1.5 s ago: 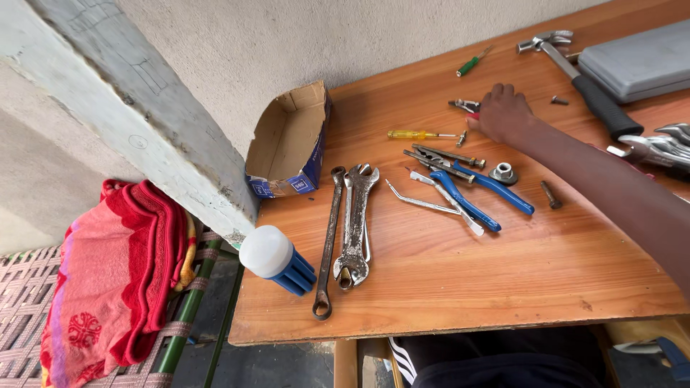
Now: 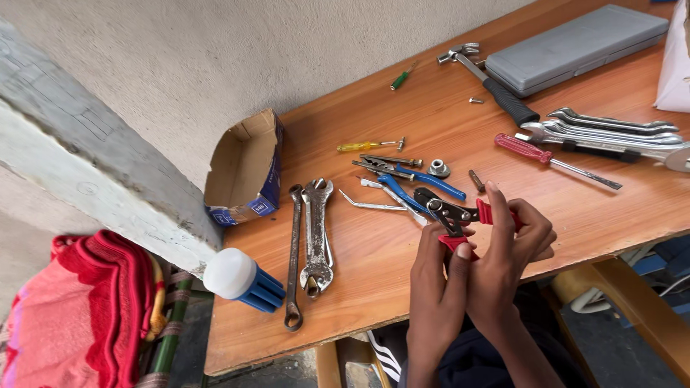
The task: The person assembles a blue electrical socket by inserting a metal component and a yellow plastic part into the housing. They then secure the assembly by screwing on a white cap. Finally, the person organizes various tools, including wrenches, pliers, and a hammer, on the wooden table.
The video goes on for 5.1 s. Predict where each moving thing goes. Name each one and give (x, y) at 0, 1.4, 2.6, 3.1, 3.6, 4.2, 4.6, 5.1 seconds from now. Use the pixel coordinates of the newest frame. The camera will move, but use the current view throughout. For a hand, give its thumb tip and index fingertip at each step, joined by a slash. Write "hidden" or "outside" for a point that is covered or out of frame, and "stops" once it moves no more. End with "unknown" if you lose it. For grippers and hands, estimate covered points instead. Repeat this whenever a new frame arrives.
red-handled wire stripper: (461, 219) (463, 220) (536, 207) (521, 211) (536, 207) (523, 209) (520, 212) (512, 217)
left hand: (464, 245)/(466, 230) (475, 239)/(480, 234) (454, 259)/(468, 261) (450, 261)/(465, 264) (456, 262)/(468, 265) (502, 254)/(477, 230) (483, 244)/(467, 219) (465, 244)/(465, 222)
right hand: (454, 227)/(496, 188) (456, 215)/(498, 195) (534, 243)/(500, 241) (520, 245)/(507, 251) (535, 241)/(499, 251) (533, 265)/(457, 211) (537, 272)/(460, 223) (544, 279)/(461, 223)

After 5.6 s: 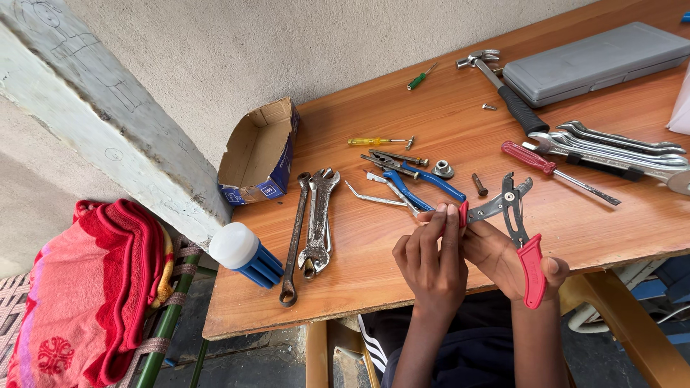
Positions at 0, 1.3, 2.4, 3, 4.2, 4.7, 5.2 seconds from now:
red-handled wire stripper: (500, 213) (405, 201) (441, 195) (443, 206) (486, 224) (479, 232) (481, 237)
left hand: (452, 228)/(449, 206) (433, 227)/(437, 216) (417, 217)/(408, 230) (417, 220)/(422, 239) (386, 280)/(400, 270) (416, 251)/(428, 256) (412, 255)/(425, 256)
right hand: (554, 263)/(455, 211) (442, 229)/(442, 198) (485, 210)/(463, 217) (456, 236)/(446, 250) (485, 262)/(461, 245) (476, 270)/(455, 258) (480, 277)/(456, 266)

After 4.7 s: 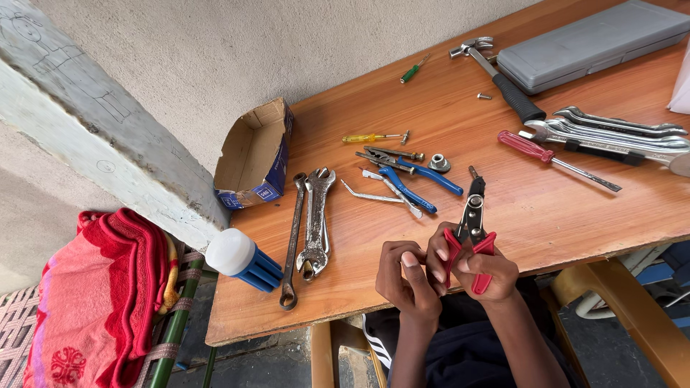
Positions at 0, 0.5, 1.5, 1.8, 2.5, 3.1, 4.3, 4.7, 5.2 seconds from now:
red-handled wire stripper: (470, 227) (472, 233) (466, 238) (459, 245) (451, 246) (455, 245) (445, 263) (433, 263) (424, 265)
left hand: (407, 251)/(420, 254) (403, 255)/(417, 255) (410, 249)/(425, 256) (410, 250)/(425, 256) (374, 249)/(397, 259) (381, 250)/(391, 248) (433, 248)/(440, 238) (429, 250)/(424, 248) (420, 248)/(406, 254)
right hand: (469, 266)/(448, 255) (473, 273)/(449, 263) (475, 279)/(460, 274) (467, 279)/(457, 277) (465, 291)/(417, 269) (478, 292)/(421, 273) (469, 295)/(420, 272) (457, 295)/(427, 243) (444, 291)/(424, 252)

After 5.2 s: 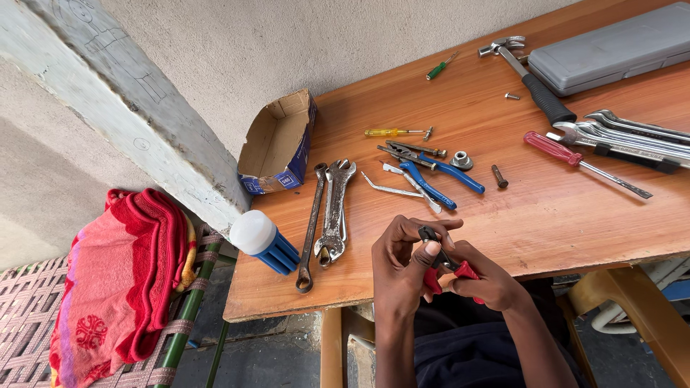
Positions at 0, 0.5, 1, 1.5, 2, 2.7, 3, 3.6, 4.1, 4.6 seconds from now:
red-handled wire stripper: (442, 259) (454, 255) (461, 254) (467, 258) (463, 258) (458, 246) (456, 238) (468, 234) stops
left hand: (442, 238)/(427, 244) (446, 233)/(445, 233) (446, 238)/(466, 227) (459, 246)/(471, 236) (456, 259)/(469, 239) (447, 246)/(441, 233) (439, 237)/(442, 220) (448, 237)/(447, 217) (450, 237)/(449, 221) (448, 243)/(448, 225)
right hand: (459, 288)/(441, 248) (473, 286)/(442, 262) (486, 292)/(431, 260) (498, 293)/(439, 255) (494, 293)/(441, 268) (483, 283)/(435, 253) (470, 273)/(444, 245) (474, 264)/(472, 265) (477, 266)/(453, 250) (485, 271)/(468, 265)

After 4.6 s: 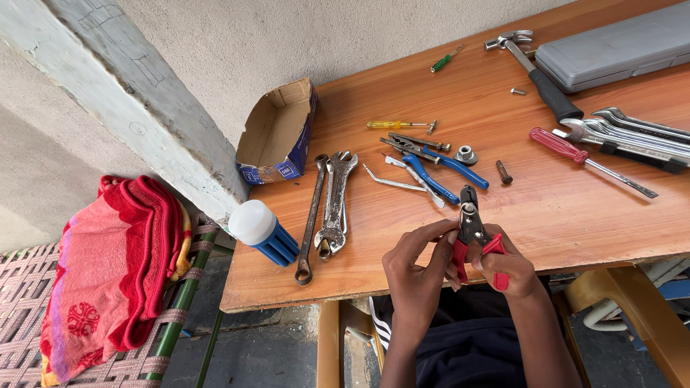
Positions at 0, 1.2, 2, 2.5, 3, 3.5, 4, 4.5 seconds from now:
red-handled wire stripper: (472, 232) (460, 246) (461, 244) (454, 249) (446, 245) (455, 242) (464, 248) (465, 248)
left hand: (453, 239)/(453, 220) (451, 227)/(453, 216) (453, 227)/(452, 220) (452, 228)/(439, 234) (442, 219)/(433, 228) (451, 217)/(441, 227) (462, 224)/(450, 231) (464, 223)/(452, 230)
right hand: (488, 268)/(470, 261) (470, 278)/(449, 272) (476, 278)/(454, 270) (464, 279)/(448, 275) (453, 273)/(436, 270) (462, 274)/(460, 270) (476, 281)/(449, 268) (471, 281)/(455, 271)

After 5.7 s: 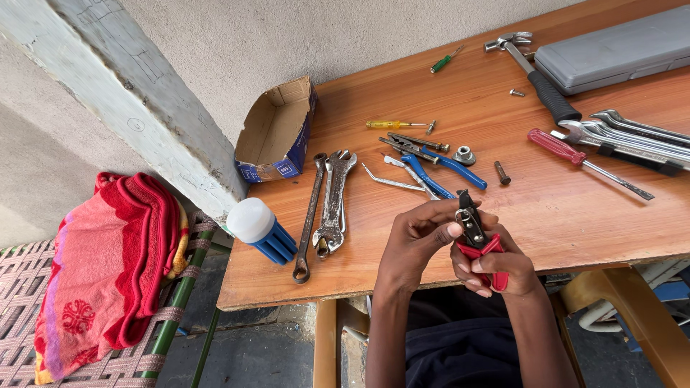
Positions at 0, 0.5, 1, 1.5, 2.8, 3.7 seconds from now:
red-handled wire stripper: (473, 234) (476, 243) (470, 248) (471, 245) (475, 245) (477, 247)
left hand: (461, 227)/(466, 204) (462, 236)/(488, 224) (462, 234)/(476, 229) (464, 227)/(477, 225) (467, 228)/(484, 228) (470, 230)/(488, 229)
right hand: (483, 264)/(455, 230) (489, 276)/(456, 246) (483, 279)/(447, 227) (482, 277)/(449, 247) (490, 279)/(448, 239) (496, 285)/(445, 253)

